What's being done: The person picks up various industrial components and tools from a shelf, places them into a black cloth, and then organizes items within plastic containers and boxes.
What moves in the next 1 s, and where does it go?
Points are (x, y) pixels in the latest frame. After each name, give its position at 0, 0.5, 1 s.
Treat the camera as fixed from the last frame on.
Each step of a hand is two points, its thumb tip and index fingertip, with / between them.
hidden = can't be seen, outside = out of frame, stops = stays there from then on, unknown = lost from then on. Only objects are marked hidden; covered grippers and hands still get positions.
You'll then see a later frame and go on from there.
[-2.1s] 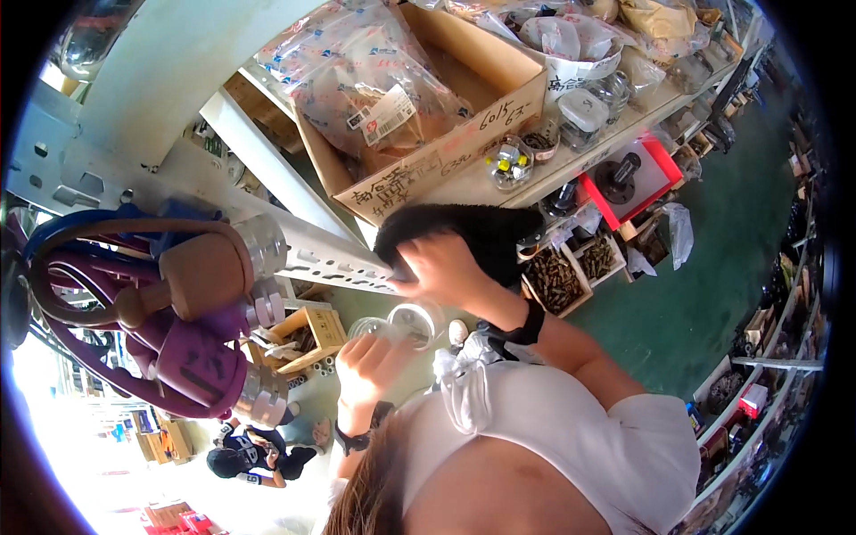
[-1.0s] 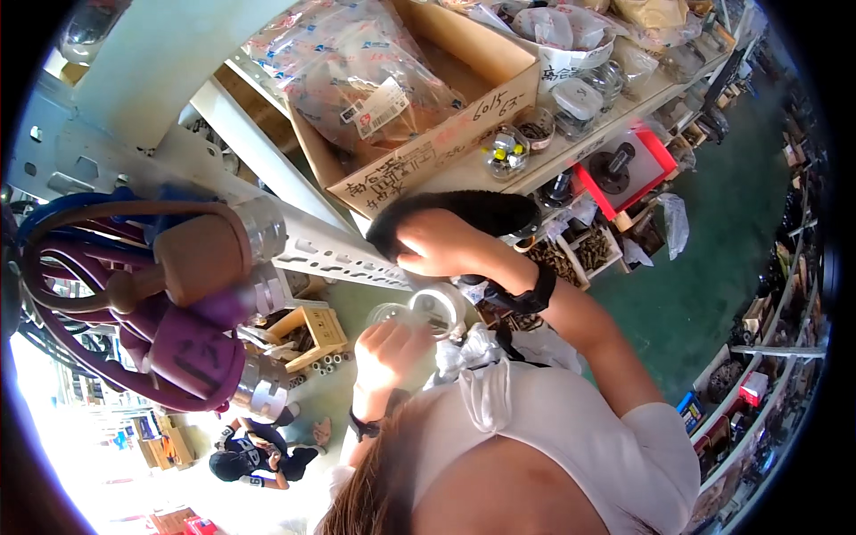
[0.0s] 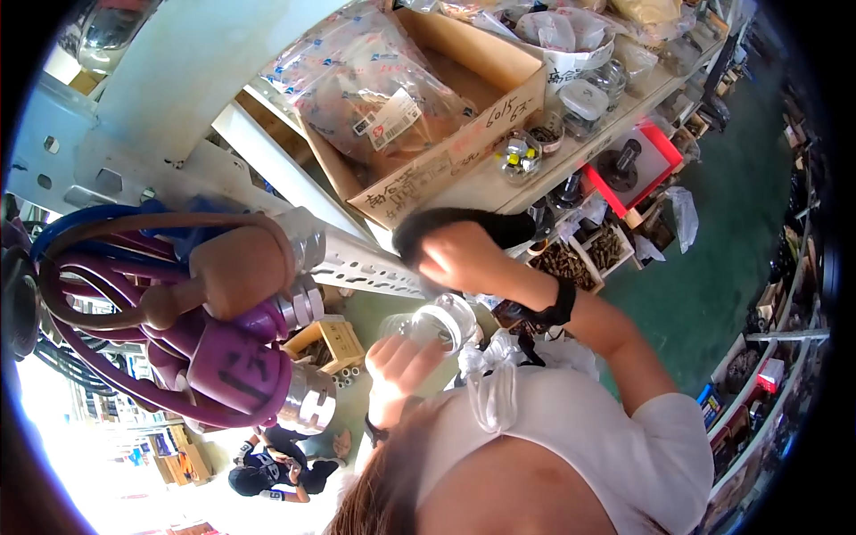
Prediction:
black cloth: (461, 225) (476, 227) (493, 208)
right hand: (422, 262)/(441, 259) (415, 267)/(421, 257) (465, 234)/(482, 234)

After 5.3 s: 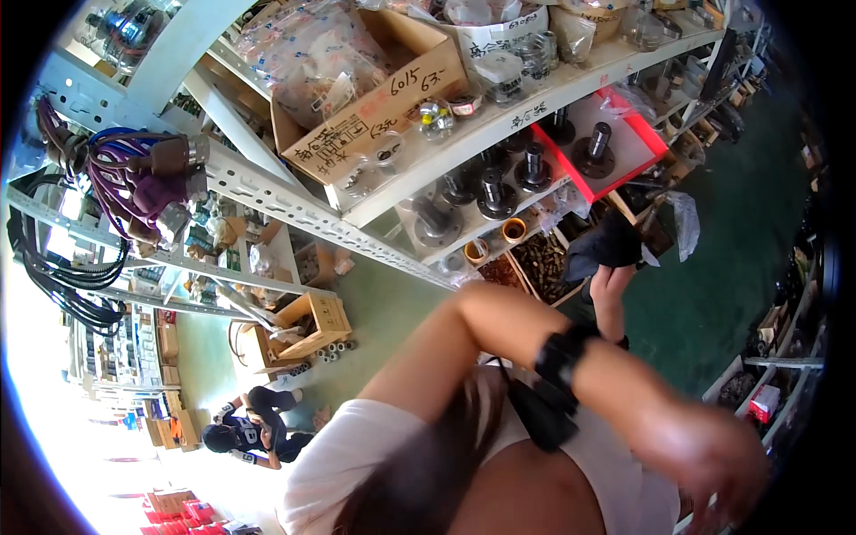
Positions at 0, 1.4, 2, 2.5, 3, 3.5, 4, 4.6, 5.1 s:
black cloth: (605, 246) (563, 217) (561, 197) (494, 129) (468, 153) (473, 165) (473, 156) (479, 164) (560, 187)
pair of small jars with yellow and dark parts: (448, 112) (451, 105) (461, 146) (411, 301) (394, 271) (429, 276) (435, 268) (414, 230) (432, 118)
right hand: (603, 255)/(599, 239) (548, 232)/(548, 209) (546, 215)/(547, 188) (449, 137)/(466, 141) (435, 174)/(452, 168) (464, 185)/(479, 180) (463, 135)/(485, 142) (472, 181)/(484, 177) (563, 191)/(559, 175)

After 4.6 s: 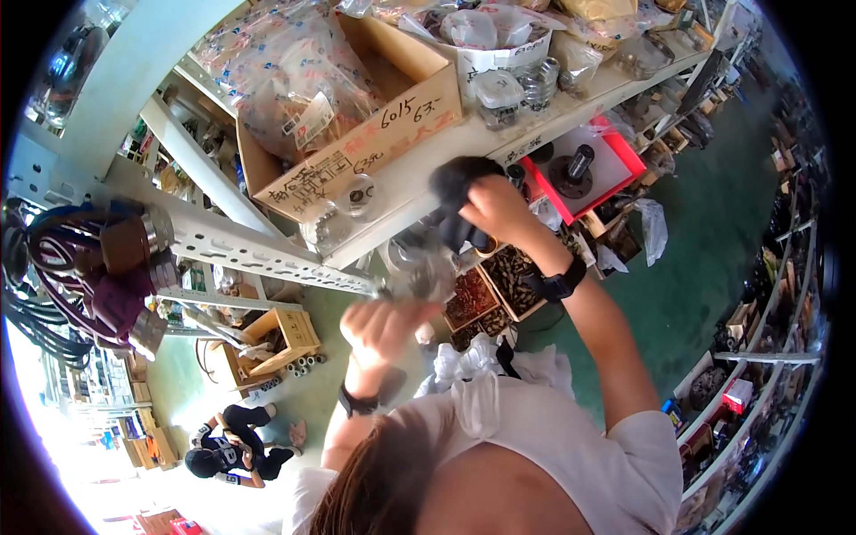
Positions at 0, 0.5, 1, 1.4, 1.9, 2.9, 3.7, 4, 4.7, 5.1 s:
black cloth: (464, 190) (545, 212) (608, 293) (581, 290) (552, 122) (547, 129) (543, 129) (543, 128) (548, 128) (525, 148)
pair of small jars with yellow and dark parts: (408, 278) (424, 146) (430, 152) stops
pair of clear plastic containers, one square-lidded: (514, 94) (514, 94) (514, 94) (514, 94) (514, 94) (487, 101) (490, 104) (491, 106) (512, 116) (484, 276)
left hand: (432, 303)/(408, 313) (441, 156)/(418, 161) (437, 185)/(420, 141) (456, 337)/(453, 332) (484, 142)/(478, 123) (483, 123)/(458, 83) (486, 124)/(472, 95) (490, 119)/(472, 100) (498, 136)/(481, 115) (477, 301)/(462, 292)
right hand: (457, 208)/(469, 203) (548, 217)/(544, 200) (622, 297)/(624, 275) (608, 291)/(615, 267) (542, 140)/(537, 129) (532, 146)/(525, 129) (526, 146)/(521, 129) (528, 143)/(523, 128) (534, 143)/(528, 127) (477, 150)/(490, 149)

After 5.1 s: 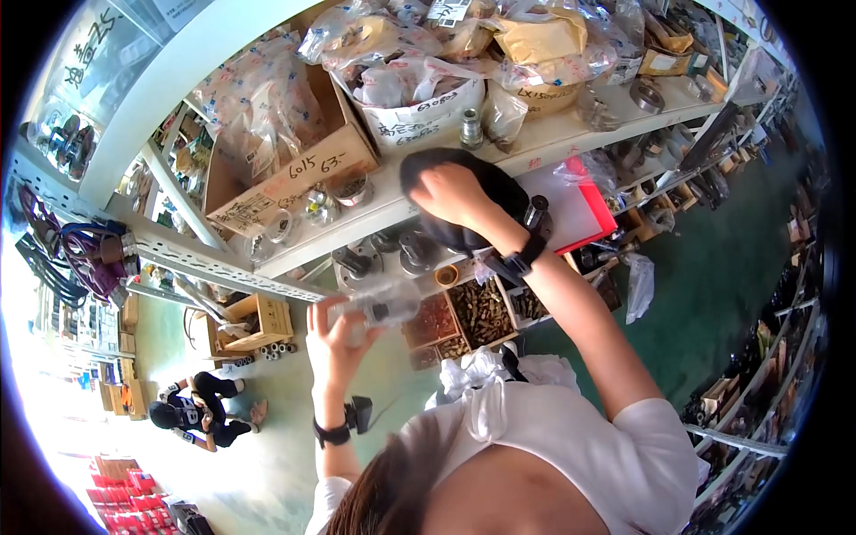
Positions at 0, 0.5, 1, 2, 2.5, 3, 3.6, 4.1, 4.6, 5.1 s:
black cloth: (465, 194) (435, 199) (446, 179) (458, 187) (480, 182) (547, 166) (497, 200) (522, 175) (499, 172) (525, 210)
pair of clear plastic containers, one square-lidded: (374, 310) (408, 325) (412, 326) (379, 240) (410, 156) (413, 154) (402, 158) stops
left hand: (377, 330)/(358, 320) (407, 351)/(393, 337) (410, 350)/(396, 337) (379, 254)/(359, 241) (417, 169)/(399, 152) (428, 167)/(412, 126) (437, 217)/(439, 195) (519, 235)/(501, 190) (503, 237)/(479, 195) (503, 267)/(489, 229)
right hand: (413, 192)/(430, 191) (401, 205)/(415, 206) (418, 187)/(438, 190) (444, 211)/(454, 206) (467, 208)/(464, 193) (534, 172)/(532, 152) (505, 181)/(513, 182) (519, 179)/(523, 183) (491, 175)/(504, 183) (544, 206)/(532, 196)

